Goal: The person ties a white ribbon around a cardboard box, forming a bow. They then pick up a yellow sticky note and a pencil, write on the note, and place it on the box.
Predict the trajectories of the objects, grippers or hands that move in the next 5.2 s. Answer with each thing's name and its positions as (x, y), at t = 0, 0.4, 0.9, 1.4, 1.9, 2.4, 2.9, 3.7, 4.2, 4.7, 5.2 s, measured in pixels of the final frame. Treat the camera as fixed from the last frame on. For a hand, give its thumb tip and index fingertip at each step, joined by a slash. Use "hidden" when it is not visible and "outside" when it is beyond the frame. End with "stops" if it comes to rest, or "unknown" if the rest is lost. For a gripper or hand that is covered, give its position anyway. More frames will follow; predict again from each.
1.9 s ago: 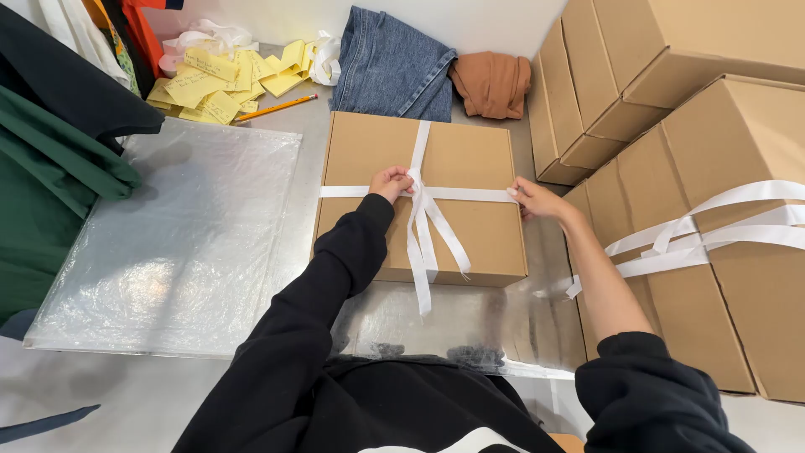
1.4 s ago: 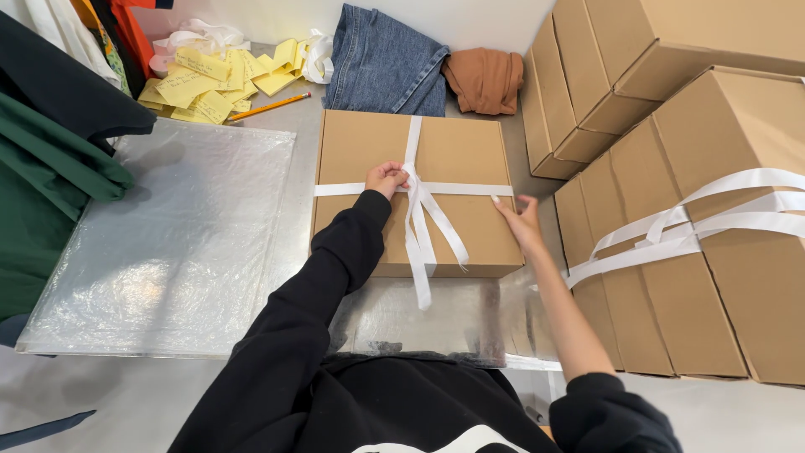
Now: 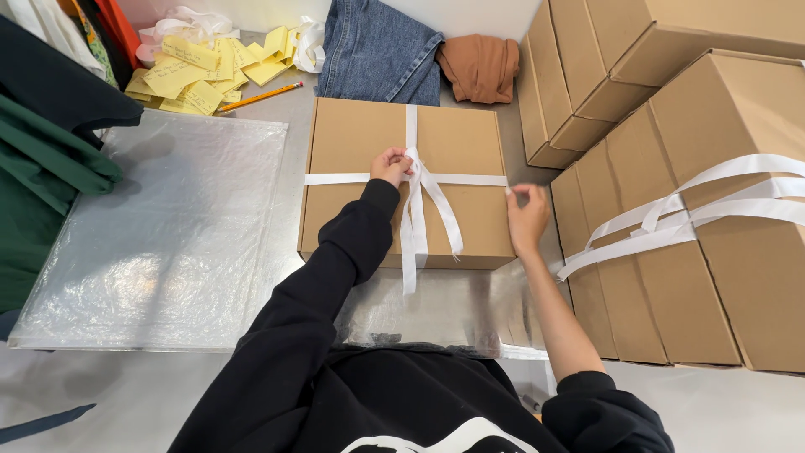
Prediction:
left hand: (411, 157)/(411, 153) (403, 157)/(403, 154) (415, 156)/(415, 151) (394, 156)/(402, 147) (328, 177)/(323, 171) (321, 175)/(318, 170) (324, 174)/(320, 168) (330, 174)/(324, 173) (325, 169)/(319, 167) (331, 169)/(304, 166) (330, 180)/(320, 184)
right hand: (509, 191)/(514, 189) (414, 145)/(416, 139) (417, 156)/(411, 148) (412, 171)/(412, 161) (418, 171)/(417, 157) (418, 171)/(415, 160) (410, 180)/(407, 174) (416, 184)/(413, 175) (415, 184)/(410, 181) (431, 179)/(424, 176) (430, 177)/(422, 173)

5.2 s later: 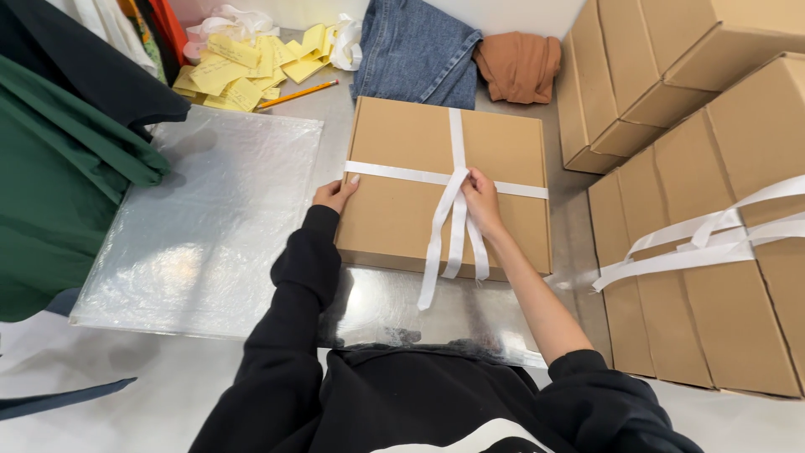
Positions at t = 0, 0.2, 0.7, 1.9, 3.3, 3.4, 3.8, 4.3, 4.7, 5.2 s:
left hand: (362, 177)/(352, 181) (368, 177)/(354, 175) (358, 180)/(344, 161) (459, 177)/(457, 174) (466, 178)/(468, 175) (470, 183)/(472, 178) (469, 180)/(472, 175) (474, 180)/(477, 175) (461, 183)/(464, 178) (454, 199)/(458, 194)
right hand: (462, 177)/(454, 172) (458, 179)/(451, 177) (458, 179)/(454, 177) (467, 163)/(460, 155) (537, 218)/(530, 214) (532, 221)/(542, 203) (534, 202)/(548, 187) (575, 191)/(573, 180) (537, 196)/(546, 180) (553, 179)/(562, 168)

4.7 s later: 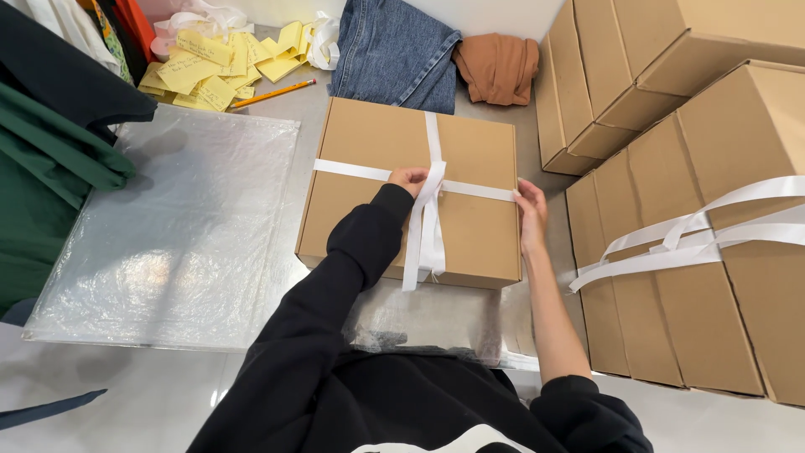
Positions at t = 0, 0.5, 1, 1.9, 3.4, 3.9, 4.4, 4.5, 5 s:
white satin ribbon: (431, 185) (433, 196) (435, 191) (434, 178) (433, 176) (438, 175) (434, 176) (434, 174) (427, 169)
left hand: (439, 183)/(442, 178) (433, 199)/(437, 194) (437, 194)/(441, 191) (441, 175)/(445, 172) (430, 163)/(431, 159) (431, 161)/(428, 159) (431, 162)/(431, 158) (431, 160)/(431, 154) (429, 157)/(425, 150)
right hand: (514, 195)/(522, 180) (529, 179)/(537, 168) (521, 177)/(525, 174) (444, 187)/(440, 186) (438, 196)/(438, 204) (448, 191)/(447, 197) (438, 195)/(435, 202) (445, 195)/(441, 199) (421, 170)/(435, 171)

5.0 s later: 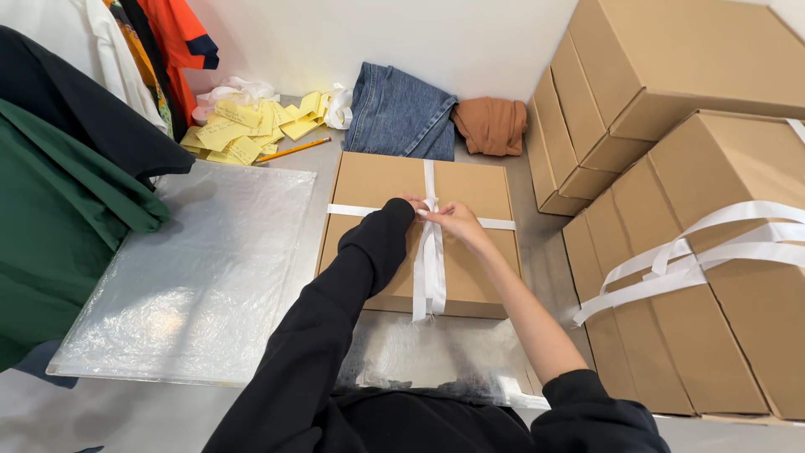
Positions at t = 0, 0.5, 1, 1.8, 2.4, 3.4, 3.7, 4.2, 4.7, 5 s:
left hand: (432, 206)/(428, 200) (433, 203)/(427, 201) (433, 195)/(428, 195) (430, 191)/(427, 192) (389, 209)/(389, 211) (369, 202)/(373, 210) (372, 195)/(375, 202) (368, 208)/(363, 207) (367, 210)/(362, 207) (360, 213)/(358, 207)
right hand: (425, 217)/(438, 218) (458, 193)/(459, 194) (431, 214)/(436, 208) (436, 203)/(438, 206) (450, 215)/(447, 210) (443, 217)/(443, 206) (449, 218)/(444, 206) (449, 218)/(448, 206) (448, 214)/(426, 213) (446, 216)/(423, 218)

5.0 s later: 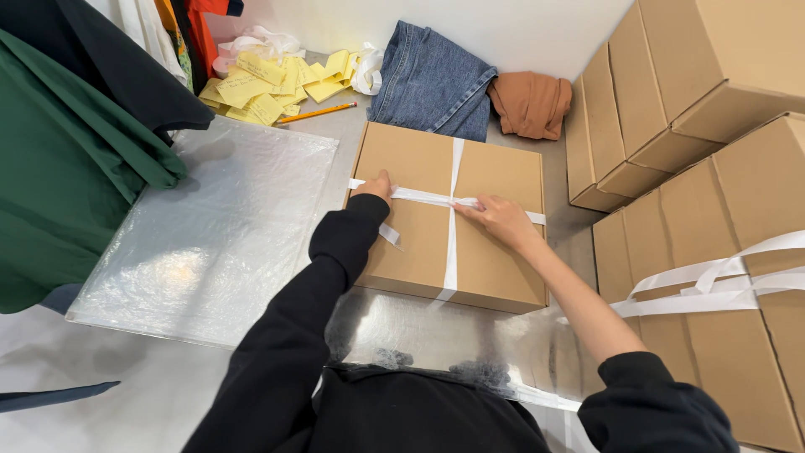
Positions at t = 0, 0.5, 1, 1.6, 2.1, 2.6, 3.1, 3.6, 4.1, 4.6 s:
left hand: (388, 193)/(386, 187) (408, 200)/(393, 226) (439, 229)/(429, 225) (453, 227)/(431, 218) (440, 221)/(437, 215) (436, 184)/(428, 183) (442, 180)/(438, 169) (454, 178)/(447, 158) (453, 198)/(456, 167) (456, 201)/(466, 171)
right hand: (480, 207)/(456, 207) (488, 212)/(460, 212) (486, 215)/(459, 213) (480, 208)/(456, 209) (482, 205)/(456, 205) (485, 207)/(457, 206) (484, 208)/(459, 208) (481, 215)/(461, 213) (478, 213)/(460, 210) (480, 200)/(476, 182)

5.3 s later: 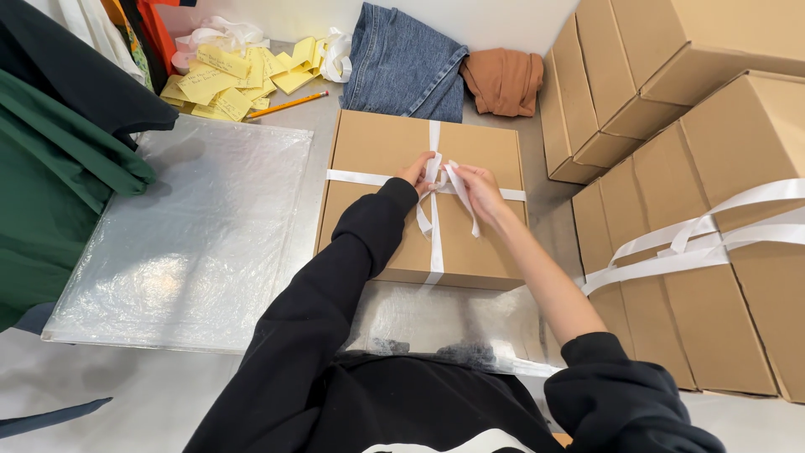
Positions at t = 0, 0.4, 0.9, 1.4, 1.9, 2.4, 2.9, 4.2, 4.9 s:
left hand: (434, 185)/(436, 153) (435, 187)/(434, 156) (431, 186)/(424, 168) (430, 188)/(422, 164) (432, 187)/(436, 172) (434, 185)/(435, 167) (430, 184)/(425, 170) (434, 185)/(426, 163) (430, 183)/(431, 182)
right hand: (448, 164)/(444, 163) (437, 170)/(437, 161) (444, 181)/(447, 172) (446, 181)/(451, 164) (440, 183)/(441, 173) (436, 186)/(439, 175) (441, 177)/(441, 168) (432, 179)/(428, 168) (445, 190)/(436, 183)

